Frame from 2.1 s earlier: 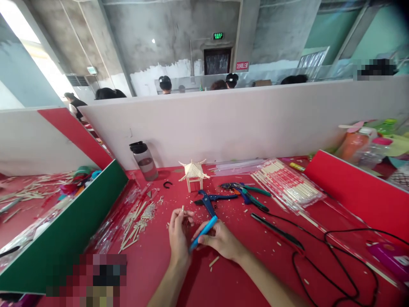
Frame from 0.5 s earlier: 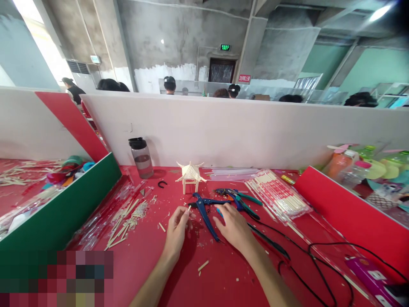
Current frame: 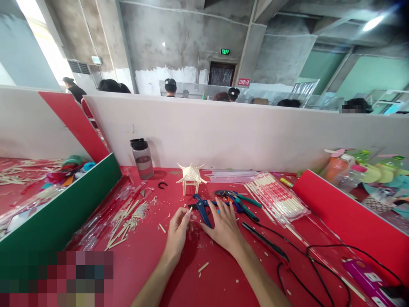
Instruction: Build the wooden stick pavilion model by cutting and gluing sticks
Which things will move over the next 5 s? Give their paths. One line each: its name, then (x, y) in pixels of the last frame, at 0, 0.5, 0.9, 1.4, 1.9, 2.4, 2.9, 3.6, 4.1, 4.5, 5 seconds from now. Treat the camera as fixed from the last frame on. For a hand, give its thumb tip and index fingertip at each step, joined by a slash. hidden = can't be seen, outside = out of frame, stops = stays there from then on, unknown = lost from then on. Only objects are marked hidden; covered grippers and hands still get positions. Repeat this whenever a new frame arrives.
dark blue cutting pliers: (204, 209) (203, 208) (201, 209) (203, 203) (208, 204) (207, 213) (203, 214) (201, 220) (202, 220) stops
left hand: (192, 211)/(192, 218) (193, 212)/(193, 219) (194, 212)/(194, 220) (191, 211)/(191, 218) (185, 209)/(186, 215) (186, 209)/(188, 215) (185, 211)/(188, 217) (187, 210)/(188, 217) (189, 210)/(190, 218) (189, 210)/(190, 218) (190, 215)/(188, 211)
right hand: (202, 224)/(208, 202) (206, 221)/(210, 201) (208, 218)/(207, 202) (214, 212)/(210, 197) (215, 210)/(206, 205) (209, 219)/(199, 212) (204, 221)/(199, 218) (204, 231)/(199, 223) (205, 230)/(203, 230) (205, 230)/(202, 230) (210, 230)/(203, 225)

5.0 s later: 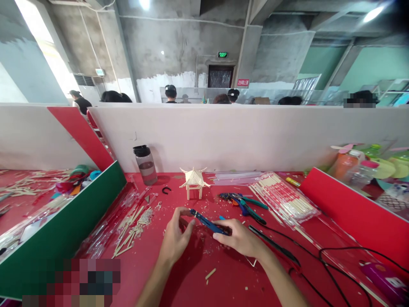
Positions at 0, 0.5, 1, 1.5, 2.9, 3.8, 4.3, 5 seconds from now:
dark blue cutting pliers: (208, 223) (210, 233) (210, 234) (209, 235) (199, 224) (196, 224) stops
short wooden stick: (194, 217) (196, 228) (195, 230) (194, 230) hidden hidden hidden hidden
left hand: (194, 220)/(192, 215) (199, 231)/(201, 228) (199, 234)/(200, 230) (197, 233)/(198, 229) (190, 225)/(191, 222) (188, 225)/(191, 223) stops
right hand: (215, 235)/(208, 230) (222, 247)/(217, 244) (222, 250)/(214, 240) (220, 249)/(213, 242) (206, 224)/(208, 225) (202, 223)/(209, 227) stops

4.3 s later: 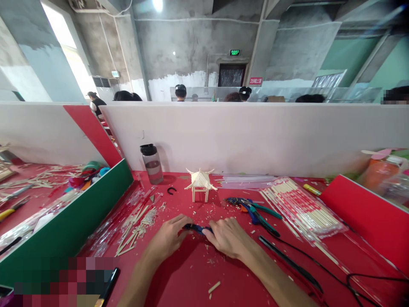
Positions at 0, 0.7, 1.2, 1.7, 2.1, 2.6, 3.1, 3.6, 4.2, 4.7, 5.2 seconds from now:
short wooden stick: hidden hidden hidden hidden hidden hidden hidden hidden (176, 214) (196, 205) (214, 196)
left hand: (189, 229)/(195, 228) (189, 230)/(194, 230) (188, 231)/(193, 231) (189, 230)/(195, 229) (191, 232)/(197, 234) (192, 232)/(197, 232) (192, 230)/(197, 227) (190, 226)/(193, 229) (180, 213)/(182, 217) (191, 218)/(193, 221) (211, 196)/(212, 198)
right hand: (205, 229)/(213, 231) (205, 229)/(213, 235) (205, 229)/(213, 234) (207, 227)/(218, 233) (209, 227)/(221, 235) (210, 225)/(222, 232) (208, 225)/(221, 229) (205, 230)/(217, 226) (197, 227)/(205, 216) (197, 227)/(198, 214) (216, 197)/(217, 200)

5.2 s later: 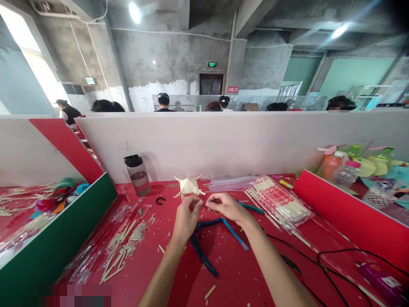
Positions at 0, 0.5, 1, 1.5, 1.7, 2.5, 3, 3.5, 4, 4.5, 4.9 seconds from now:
short wooden stick: (203, 202) (204, 188) (203, 191) stops
left hand: (201, 202)/(202, 204) (204, 194)/(203, 198) (204, 194)/(202, 199) (203, 193)/(200, 199) (202, 194)/(200, 197) (203, 195)/(201, 198) (201, 197)/(200, 198) (203, 194)/(200, 198) (202, 196)/(201, 199) (202, 201)/(201, 208) (198, 201)/(204, 197)
right hand: (205, 203)/(206, 206) (205, 187)/(204, 190) (205, 187)/(205, 191) (204, 189)/(203, 192) stops

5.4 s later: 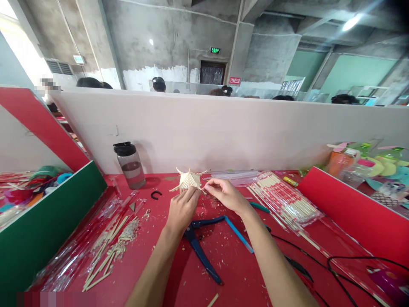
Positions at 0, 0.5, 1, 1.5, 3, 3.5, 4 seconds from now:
short wooden stick: (203, 188) (201, 189) (197, 191) (200, 189) (202, 197) stops
wooden stick pavilion model: (189, 183) (188, 184) (187, 184) (188, 192) (186, 187) stops
left hand: (198, 198)/(204, 196) (198, 194)/(200, 193) (194, 191)/(194, 194) (191, 192)/(187, 192) (200, 203)/(198, 205) unknown
right hand: (205, 186)/(205, 191) (202, 188)/(202, 194) (198, 191)/(197, 196) (201, 189)/(201, 194) (203, 197)/(205, 196) (205, 198)/(206, 196) (205, 200)/(207, 199)

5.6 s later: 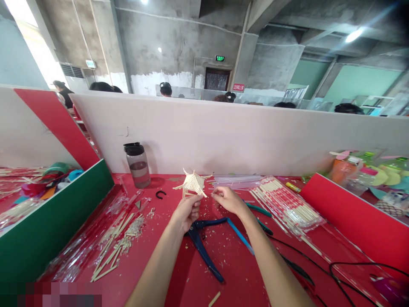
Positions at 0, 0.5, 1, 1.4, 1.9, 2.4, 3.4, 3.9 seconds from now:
short wooden stick: (212, 194) (208, 188) stops
left hand: (206, 196)/(195, 201) (208, 203)/(201, 206) (206, 196)/(198, 202) (207, 194)/(199, 200) stops
right hand: (212, 195)/(212, 197) (210, 188)/(209, 191) (206, 191)/(204, 194) stops

